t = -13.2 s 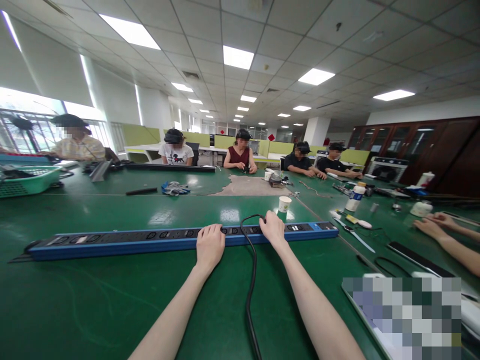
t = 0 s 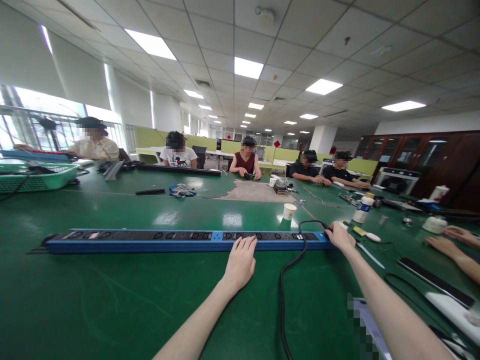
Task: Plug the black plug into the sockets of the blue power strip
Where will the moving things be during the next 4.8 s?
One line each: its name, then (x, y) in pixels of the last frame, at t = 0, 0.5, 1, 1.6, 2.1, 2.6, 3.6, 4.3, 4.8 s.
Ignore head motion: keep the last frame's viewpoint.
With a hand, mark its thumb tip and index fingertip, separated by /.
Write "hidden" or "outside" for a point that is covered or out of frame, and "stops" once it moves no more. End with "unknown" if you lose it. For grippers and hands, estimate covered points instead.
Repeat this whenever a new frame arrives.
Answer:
black plug with cord: (329, 232) (328, 235) (332, 233) (338, 230) (337, 231) (335, 232) (245, 228) (107, 230) (113, 231)
left hand: (251, 256)/(260, 240) (250, 258)/(259, 241) (251, 257)/(260, 240) (251, 258)/(260, 241) (252, 258)/(259, 240) (251, 258)/(259, 240) (243, 234)/(247, 224) (112, 228)/(105, 225) (120, 232)/(113, 229)

